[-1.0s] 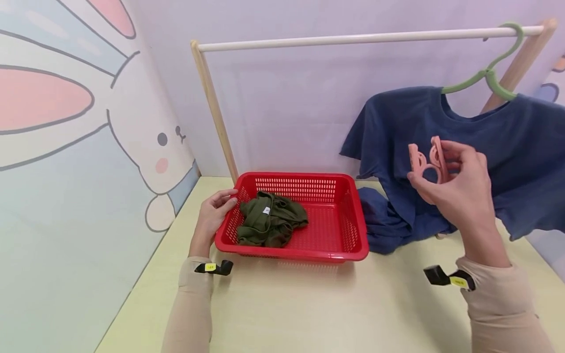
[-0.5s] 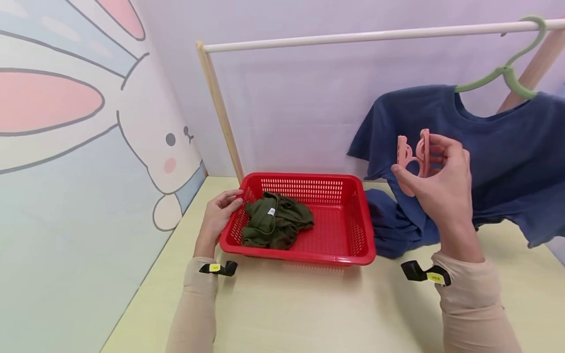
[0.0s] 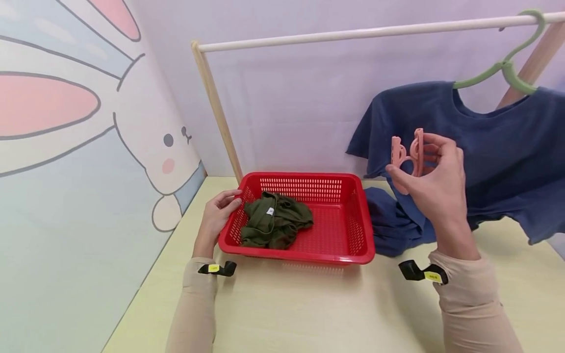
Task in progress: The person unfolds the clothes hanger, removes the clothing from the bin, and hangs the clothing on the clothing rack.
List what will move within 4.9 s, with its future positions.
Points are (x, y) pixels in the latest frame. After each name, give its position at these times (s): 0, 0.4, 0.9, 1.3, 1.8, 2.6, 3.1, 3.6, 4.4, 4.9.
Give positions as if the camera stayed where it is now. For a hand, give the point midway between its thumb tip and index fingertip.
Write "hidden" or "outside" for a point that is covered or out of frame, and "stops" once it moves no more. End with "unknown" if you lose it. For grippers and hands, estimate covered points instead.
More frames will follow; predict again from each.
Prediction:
pink folding clothes hanger: (409, 159) (405, 160) (396, 161) (379, 166) (366, 172) (341, 191) (345, 200) (343, 201) (333, 188) (333, 185)
left hand: (239, 196) (239, 196) (245, 173) (307, 158) (344, 164) (332, 164) (339, 173) (333, 170) (308, 153) (304, 150)
right hand: (412, 150) (408, 152) (399, 153) (380, 160) (368, 167) (362, 168) (363, 175) (363, 178) (385, 170) (375, 188)

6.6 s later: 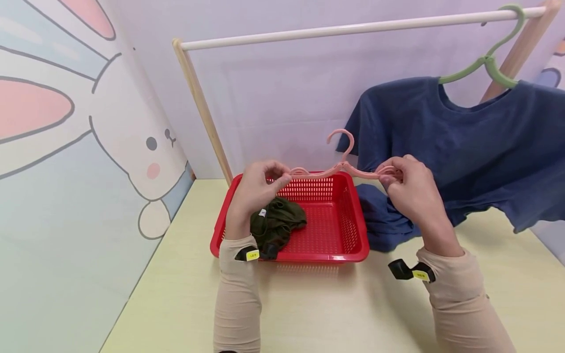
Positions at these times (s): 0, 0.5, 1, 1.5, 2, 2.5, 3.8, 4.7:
pink folding clothes hanger: (342, 166) (343, 160) (341, 158) (340, 157) (336, 156) (332, 158) (321, 159) (299, 152)
left hand: (292, 178) (295, 182) (297, 185) (298, 186) (315, 175) (318, 175) (307, 175) (286, 168)
right hand: (385, 176) (385, 175) (384, 173) (384, 171) (377, 171) (369, 173) (383, 164) (390, 173)

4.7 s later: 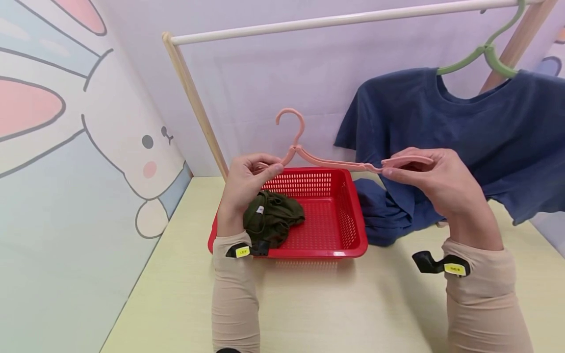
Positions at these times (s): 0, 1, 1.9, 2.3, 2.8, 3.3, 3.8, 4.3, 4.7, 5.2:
pink folding clothes hanger: (295, 148) (296, 146) (314, 157) (315, 157) (321, 153) (325, 147) (326, 148) (338, 146) (343, 141) (353, 136)
left hand: (282, 165) (283, 163) (299, 172) (301, 172) (291, 168) (287, 157) (280, 154) (270, 154) (266, 158) (270, 166)
right hand: (388, 168) (385, 174) (375, 173) (375, 179) (382, 179) (384, 175) (387, 174) (399, 170) (405, 167) (412, 165)

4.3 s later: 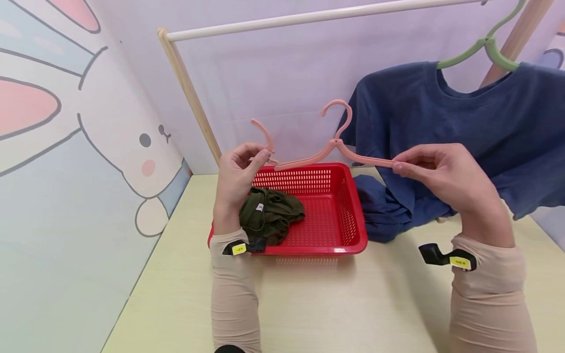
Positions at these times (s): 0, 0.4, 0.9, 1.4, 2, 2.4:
pink folding clothes hanger: (336, 142) (342, 137) (351, 132) (349, 132) (346, 137) hidden
left hand: (268, 151) (264, 155) (268, 163) (273, 173) (276, 171) unknown
right hand: (398, 167) (405, 163) (412, 161) (413, 158) (409, 164) unknown

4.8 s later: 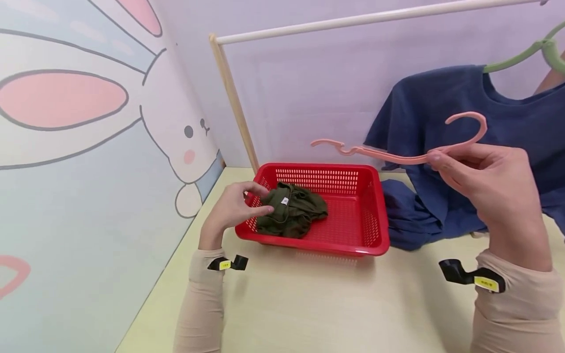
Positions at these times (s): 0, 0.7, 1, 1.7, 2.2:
left hand: (270, 202) (271, 219) (271, 220) (273, 205) unknown

